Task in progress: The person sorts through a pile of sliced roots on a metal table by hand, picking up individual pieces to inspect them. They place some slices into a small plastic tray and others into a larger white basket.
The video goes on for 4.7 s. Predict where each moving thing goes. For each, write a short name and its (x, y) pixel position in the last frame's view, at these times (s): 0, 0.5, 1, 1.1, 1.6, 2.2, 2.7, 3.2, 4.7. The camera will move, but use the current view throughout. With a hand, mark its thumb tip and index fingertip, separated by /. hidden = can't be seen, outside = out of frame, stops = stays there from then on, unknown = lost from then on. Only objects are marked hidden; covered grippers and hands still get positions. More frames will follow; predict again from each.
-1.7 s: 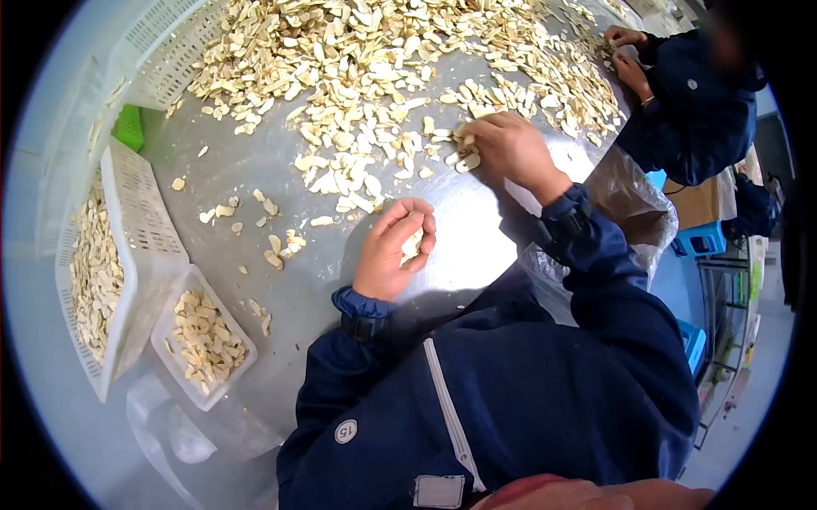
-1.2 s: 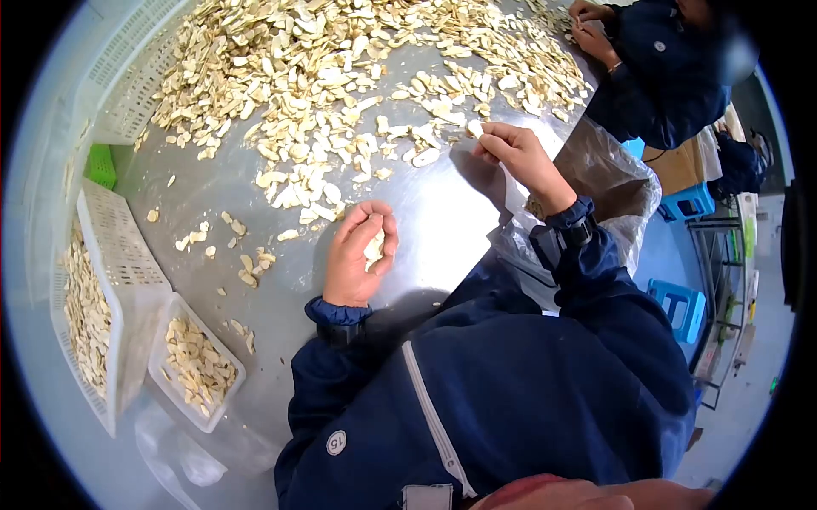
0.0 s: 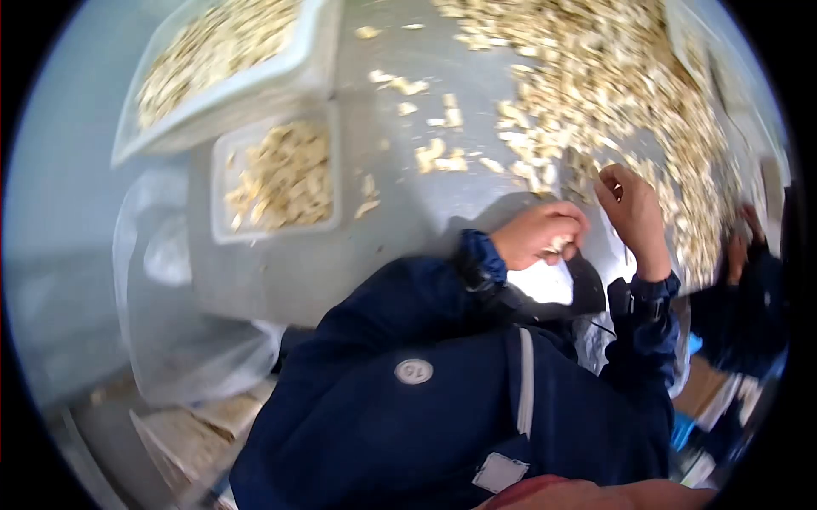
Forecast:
left hand: (577, 228)/(585, 230) (573, 222)/(580, 224) (571, 216)/(577, 219) (571, 217)/(578, 219) (570, 218)/(579, 221) (577, 214)/(584, 228) (577, 216)/(578, 229) (575, 216)/(576, 229) (586, 236)/(585, 252)
right hand: (600, 184)/(603, 178) (600, 190)/(602, 162) (664, 209)/(671, 193) (658, 193)/(665, 178) (668, 239)/(670, 221) (643, 243)/(641, 222) (659, 275)/(664, 265) (660, 239)/(664, 230) (612, 147)/(611, 137)

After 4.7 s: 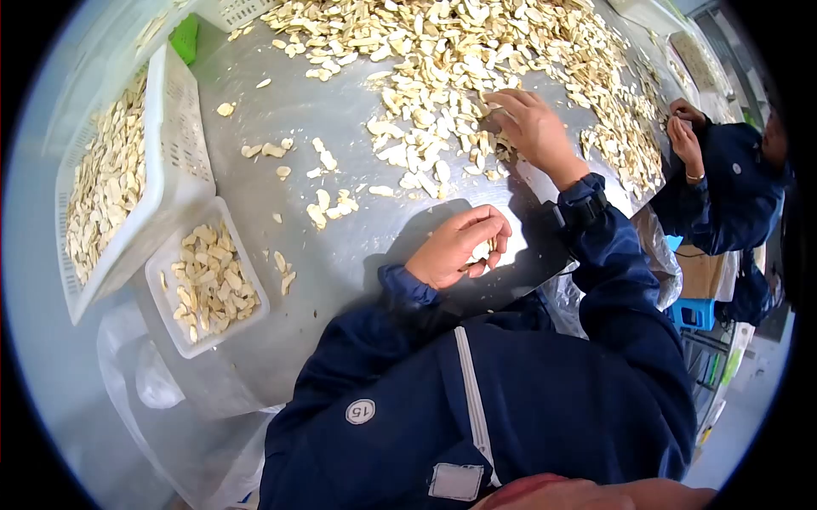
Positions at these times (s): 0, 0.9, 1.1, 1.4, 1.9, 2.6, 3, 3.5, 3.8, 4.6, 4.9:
handful of pale root slices: (484, 250) (494, 256) (490, 252) (485, 246) (475, 236) (472, 234) (474, 234) (481, 248) (484, 262) (485, 277) (488, 274)
left hand: (499, 220)/(506, 236) (510, 241)/(516, 252) (510, 263)/(515, 271) (515, 253)/(515, 265) (487, 199)/(497, 215) (484, 198)/(496, 214) (487, 200)/(498, 218) (499, 217)/(506, 232) (508, 237)/(511, 251) (513, 257)/(513, 268) (512, 253)/(512, 267)
right hand: (498, 112)/(494, 102) (377, 164)/(361, 138) (352, 179)/(317, 153) (471, 138)/(453, 120) (397, 59)/(383, 33) (453, 77)/(448, 53) (496, 115)/(488, 100) (542, 158)/(537, 141) (479, 173)/(475, 162) (493, 174)/(484, 161) (531, 153)/(520, 142)

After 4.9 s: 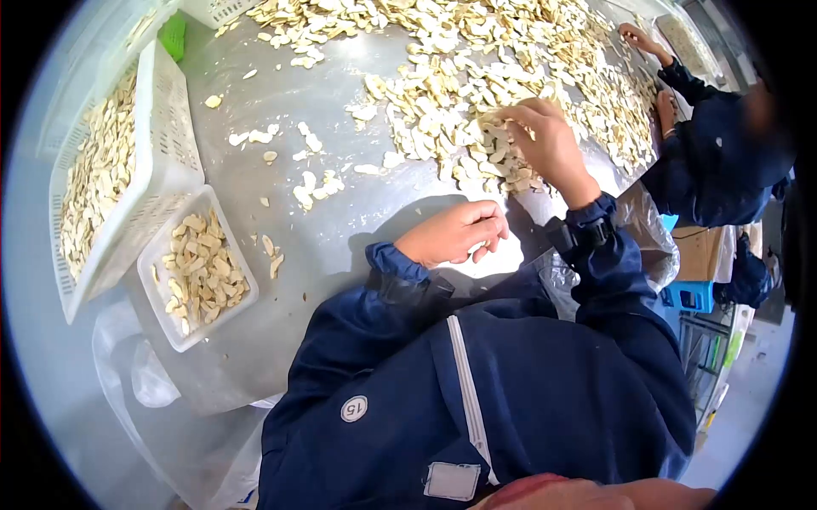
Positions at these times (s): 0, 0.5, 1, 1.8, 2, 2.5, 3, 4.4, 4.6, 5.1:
handful of pale root slices: (477, 247) (478, 247) (478, 247) (475, 250) (475, 251) (475, 244) (471, 221) (457, 208) stops
narrow tan-edged root slice: hidden hidden hidden hidden hidden (519, 156) (498, 182) hidden hidden hidden
left hand: (501, 224)/(502, 239) (501, 224)/(502, 239) (501, 227)/(503, 239) (500, 230)/(499, 243) (500, 224)/(501, 238) (499, 217)/(503, 233) (485, 188)/(493, 200) (467, 179)/(477, 185) (475, 196)/(471, 186) (468, 182)/(476, 184)
right hand: (514, 125)/(503, 114) (477, 134)/(468, 121) (478, 139)/(478, 129) (501, 131)/(494, 108) (551, 180)/(549, 168) (523, 169)/(519, 160) (510, 185)/(503, 182) (549, 189)/(544, 178) (565, 159)/(565, 146) (566, 163)/(553, 146)

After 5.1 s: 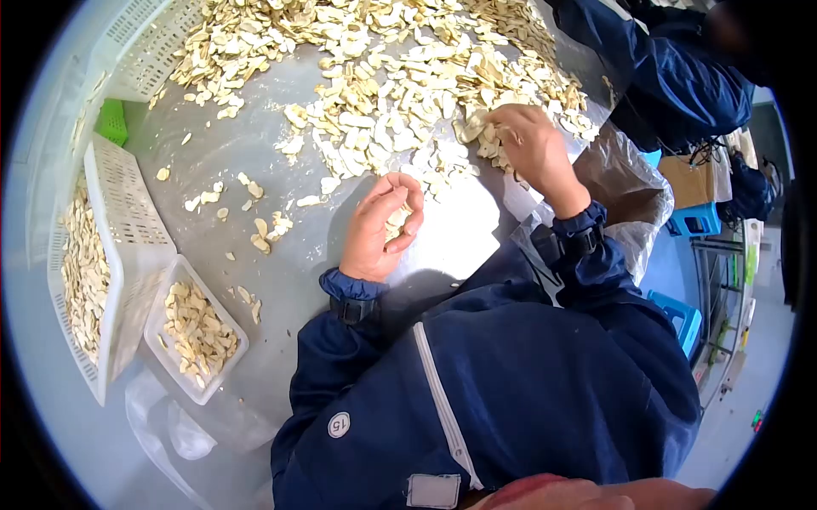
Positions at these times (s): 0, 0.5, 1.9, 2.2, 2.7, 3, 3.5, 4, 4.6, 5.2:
handful of pale root slices: (397, 222) (394, 221) (390, 215) (390, 219) (396, 223) (399, 219) (397, 216) (390, 220) (388, 220) (382, 214)
long pale root slice: hidden hidden hidden hidden hidden hidden hidden hidden (444, 112) (387, 198)
left hand: (400, 189)/(410, 188) (397, 188)/(407, 188) (389, 186)/(402, 184) (401, 195)/(401, 186) (400, 188)/(409, 187) (401, 186)/(412, 183) (392, 183)/(412, 182) (386, 186)/(400, 171) (381, 177)/(395, 172) (365, 174)/(393, 173)
right hand: (510, 133)/(490, 119) (485, 154)/(478, 142) (553, 154)/(543, 135) (498, 162)/(492, 146) (477, 154)/(477, 141) (460, 162)/(454, 154) (459, 163)/(442, 136) (491, 76)/(482, 63) (458, 109)/(440, 96) (502, 180)/(494, 167)

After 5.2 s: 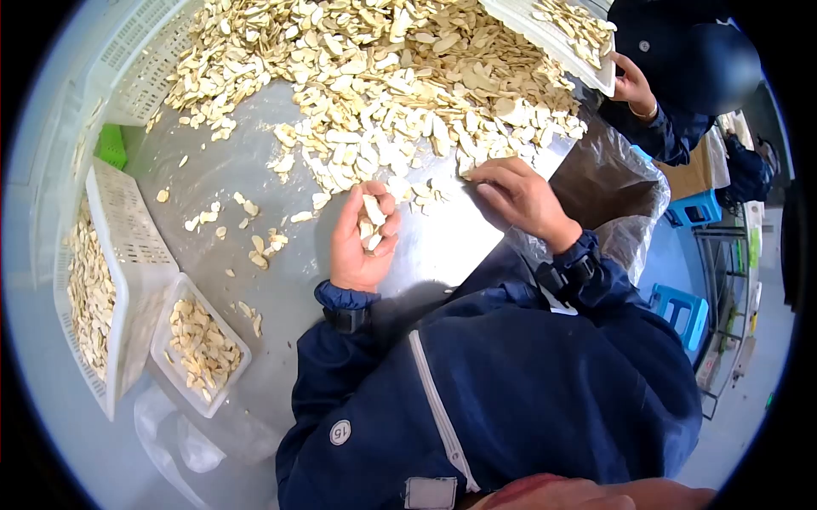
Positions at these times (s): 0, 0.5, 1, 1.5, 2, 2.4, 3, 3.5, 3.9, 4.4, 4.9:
handful of pale root slices: (370, 226) (374, 227) (382, 229) (379, 227) (380, 228) (380, 227) (384, 226) (385, 224) (384, 225) (388, 226) (393, 226)
broad pale root slice: hidden hidden (442, 145) (384, 212) (385, 211) (385, 209) hidden hidden hidden hidden hidden
oblong pale root slice: hidden hidden hidden hidden (474, 85) (441, 118) (385, 228) (386, 227) (385, 227) (389, 228) hidden
left hand: (351, 188)/(378, 186) (362, 192)/(380, 185) (368, 191)/(391, 191) (356, 187)/(388, 197) (363, 189)/(390, 195) (360, 189)/(389, 194) (369, 192)/(393, 194) (370, 192)/(394, 195) (370, 193)/(394, 195) (374, 193)/(397, 197) (366, 185)/(405, 191)
right hand: (487, 185)/(479, 173) (478, 76)/(477, 65) (448, 143)/(446, 136) (492, 90)/(481, 78) (477, 92)/(473, 81) (450, 129)/(438, 115) (490, 181)/(482, 161) (579, 141)/(578, 130) (523, 158)/(526, 136) (496, 158)/(495, 144) (432, 189)/(422, 162)

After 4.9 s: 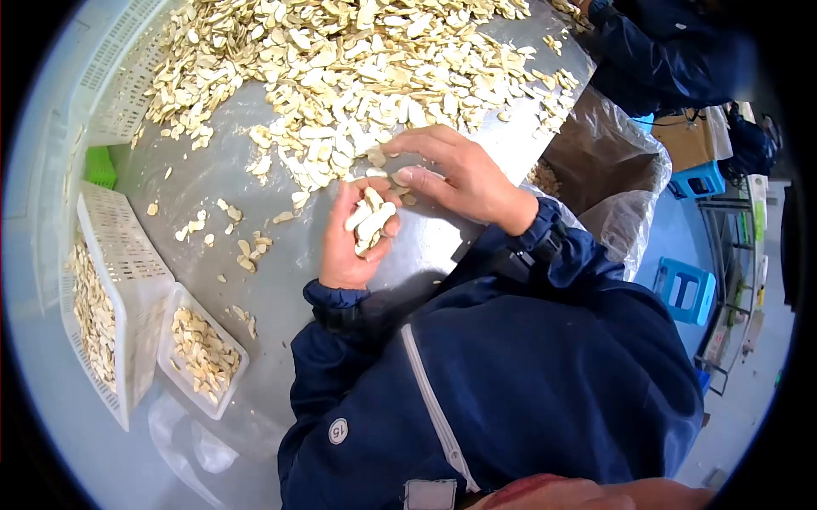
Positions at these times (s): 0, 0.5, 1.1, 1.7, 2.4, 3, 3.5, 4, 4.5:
left hand: (339, 181)/(380, 183) (327, 184)/(372, 180) (343, 191)/(368, 179) (352, 192)/(374, 184) (353, 187)/(382, 185) (365, 204)/(378, 198) (357, 190)/(375, 189) (350, 194)/(370, 180) (360, 193)/(372, 185)
right hand: (404, 180)/(392, 153) (489, 100)/(488, 72) (503, 184)/(498, 169) (504, 130)/(505, 120) (467, 125)/(460, 99) (452, 64)/(462, 58) (289, 155)/(259, 130) (559, 125)/(555, 112) (565, 119)/(556, 100)

